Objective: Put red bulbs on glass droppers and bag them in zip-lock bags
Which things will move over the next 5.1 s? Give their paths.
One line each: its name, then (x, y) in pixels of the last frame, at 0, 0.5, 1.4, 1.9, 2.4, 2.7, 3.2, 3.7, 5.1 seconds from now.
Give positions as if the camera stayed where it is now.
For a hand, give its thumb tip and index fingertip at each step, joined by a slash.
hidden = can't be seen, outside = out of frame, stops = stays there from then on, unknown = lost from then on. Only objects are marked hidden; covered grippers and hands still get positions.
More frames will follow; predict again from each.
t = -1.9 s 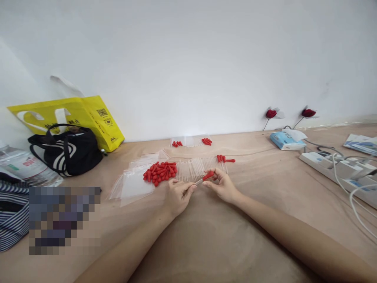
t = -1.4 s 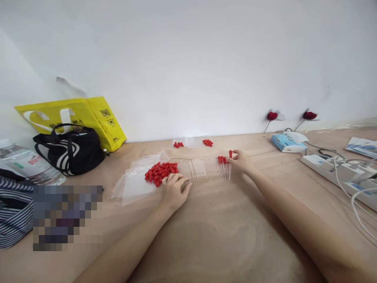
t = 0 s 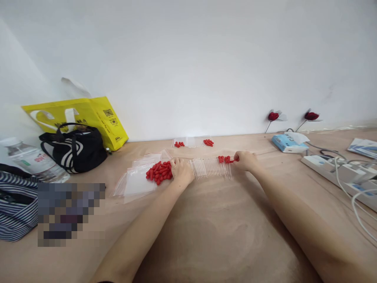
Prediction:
red rubber bulb: (234, 160) (237, 157) (209, 187) (209, 188) (208, 187) (207, 189) (207, 191) (208, 191) (205, 191)
left hand: (191, 170)/(187, 169) (189, 169)/(184, 168) (187, 190)/(189, 192) (195, 191)/(196, 194) (195, 189)/(195, 191) (194, 189)/(197, 191) (195, 191)/(197, 193) (196, 191)/(198, 194) (195, 191)/(201, 193)
right hand: (236, 163)/(235, 162) (236, 160)/(235, 160) (210, 189)/(206, 188) (208, 188)/(206, 188) (206, 189)/(205, 190) (206, 191)/(203, 192) (205, 193)/(205, 195) (204, 194)/(205, 195) (203, 193)/(202, 193)

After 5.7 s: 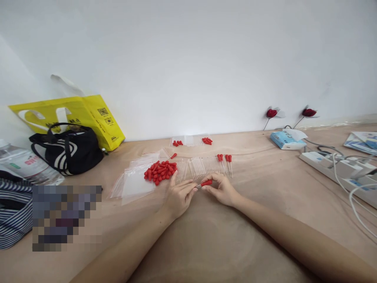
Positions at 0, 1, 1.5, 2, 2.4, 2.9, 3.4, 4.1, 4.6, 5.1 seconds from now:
red rubber bulb: (207, 182) (227, 156) (228, 157) stops
clear glass dropper tube: (197, 187) (230, 166) hidden hidden hidden (236, 168) stops
red rubber bulb: (174, 156) (174, 156) (173, 156) (175, 153) (187, 176) (185, 185) (186, 188) (189, 186) (190, 189) (192, 191)
clear glass dropper tube: hidden hidden hidden hidden (219, 174) (207, 184) (203, 187) (201, 186) (201, 188) (202, 191)
left hand: (195, 189)/(200, 188) (196, 189)/(198, 186) (174, 160)/(173, 159) (174, 154)/(173, 155) (184, 178)/(188, 170) (188, 189)/(187, 186) (187, 190)/(190, 186) (189, 188)/(192, 187) (192, 189)/(195, 189) (194, 192)/(196, 193)
right hand: (202, 188)/(202, 185) (225, 157)/(226, 153) (227, 162)/(227, 164) (224, 162)/(225, 165) (224, 177)/(225, 179) (212, 187)/(213, 186) (206, 187)/(209, 188) (206, 188)/(203, 188) (205, 190)/(201, 192) (206, 191)/(203, 193)

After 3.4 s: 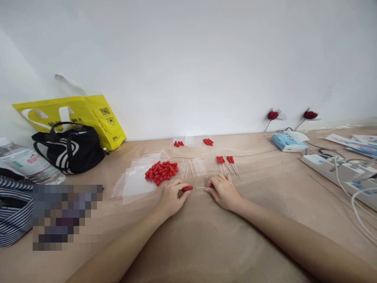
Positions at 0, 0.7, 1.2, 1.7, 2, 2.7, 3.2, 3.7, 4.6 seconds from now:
red rubber bulb: (187, 189) (190, 187) (191, 190) (193, 192) (194, 193) (191, 192) (228, 158) (229, 158) (231, 158)
clear glass dropper tube: (204, 188) (202, 187) (202, 189) (203, 192) (204, 193) (203, 191) (233, 165) hidden hidden
left hand: (188, 191)/(191, 187) (190, 189)/(192, 188) (193, 190)/(196, 190) (195, 193)/(197, 194) (197, 193)/(199, 196) (195, 192)/(195, 194) (191, 192)/(194, 183) (191, 190)/(191, 189) (178, 163)/(178, 169)
right hand: (207, 188)/(210, 189) (207, 189)/(204, 189) (206, 192)/(202, 193) (207, 192)/(203, 194) (207, 192)/(204, 194) (205, 193)/(203, 192) (232, 163)/(232, 163) (228, 164)/(228, 167) (227, 168)/(230, 172)

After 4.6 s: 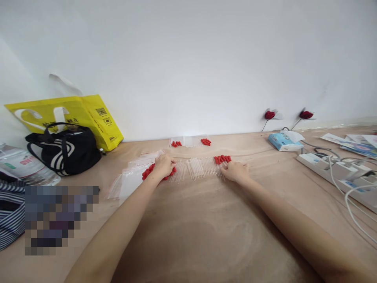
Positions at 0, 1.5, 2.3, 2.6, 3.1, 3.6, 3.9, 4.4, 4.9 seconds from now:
red rubber bulb: (229, 158) (230, 158) (236, 160) stops
red rubber bulb: (173, 168) (189, 192) (186, 189) (185, 188) (185, 189) (188, 194) (190, 195) (191, 196) (193, 195)
clear glass dropper tube: hidden (226, 174) (199, 186) (199, 187) (198, 187) (200, 192) (200, 194) stops
left hand: (175, 164)/(176, 170) (190, 195)/(196, 189) (188, 190)/(192, 189) (188, 189)/(191, 188) (190, 189)/(191, 190) (192, 194)/(193, 197) (192, 195)/(193, 198) (195, 196)/(195, 199) (196, 196)/(196, 199)
right hand: (224, 168)/(227, 172) (225, 164)/(229, 172) (207, 188)/(205, 190) (207, 189)/(204, 188) (204, 191)/(199, 189) (207, 193)/(201, 193) (207, 194)/(202, 195) stops

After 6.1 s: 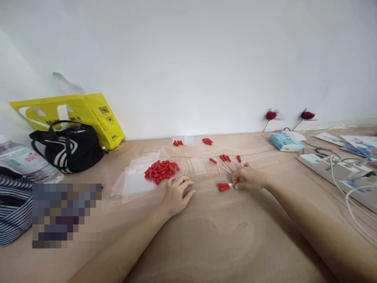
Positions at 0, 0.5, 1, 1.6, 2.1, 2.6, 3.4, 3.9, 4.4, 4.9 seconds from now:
red rubber bulb: (223, 187) (236, 155) hidden hidden hidden hidden hidden hidden hidden hidden
clear glass dropper tube: (234, 184) (243, 160) hidden hidden hidden hidden hidden hidden hidden hidden
red rubber bulb: hidden hidden hidden hidden hidden (178, 167) (190, 192) stops
glass dropper with red bulb: (217, 164) (217, 164) (217, 164) (226, 157) hidden hidden hidden hidden hidden hidden
left hand: (193, 191)/(194, 186) (193, 191)/(194, 188) (193, 191)/(194, 187) (193, 191)/(194, 187) (187, 185)/(187, 185) (182, 169)/(176, 169) (188, 194)/(192, 188) (192, 191)/(192, 191) (192, 189)/(192, 189) (192, 191)/(194, 191)
right hand: (236, 188)/(236, 188) (238, 162)/(241, 169) (227, 163)/(231, 166) (226, 159)/(231, 165) (223, 163)/(226, 165) (226, 164)/(228, 163) (208, 192)/(211, 189) (209, 188)/(208, 189) (205, 194)/(201, 193) (204, 194)/(201, 195)

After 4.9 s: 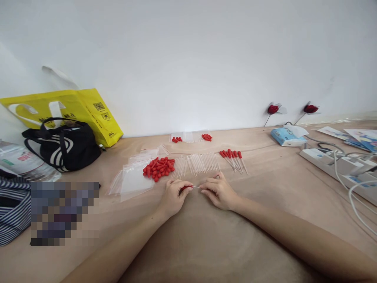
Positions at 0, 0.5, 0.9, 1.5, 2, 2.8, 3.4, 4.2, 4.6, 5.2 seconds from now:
red rubber bulb: (187, 187) (192, 190) (193, 190) (193, 191) (193, 190) (220, 154) stops
clear glass dropper tube: (200, 187) (202, 189) (202, 189) (202, 189) (202, 189) hidden hidden (226, 163) stops
red rubber bulb: hidden hidden hidden hidden hidden hidden (166, 163) (192, 193) (194, 188) (192, 186)
clear glass dropper tube: hidden hidden hidden hidden hidden hidden hidden (209, 181) (203, 186) (203, 186)
left hand: (191, 188)/(194, 188) (194, 190)/(196, 193) (196, 190)/(197, 193) (195, 190)/(196, 194) (195, 190)/(198, 194) (181, 179)/(178, 168) (173, 165)/(168, 172) (192, 195)/(195, 188) (194, 188)/(199, 187) (193, 187)/(196, 188)
right hand: (204, 191)/(200, 192) (204, 189)/(201, 192) (203, 190)/(201, 193) (205, 190)/(206, 191) (204, 191)/(206, 193) (224, 158)/(225, 161) (220, 161)/(220, 162) (214, 183)/(210, 182) (208, 188)/(204, 187) (208, 189)/(204, 189)

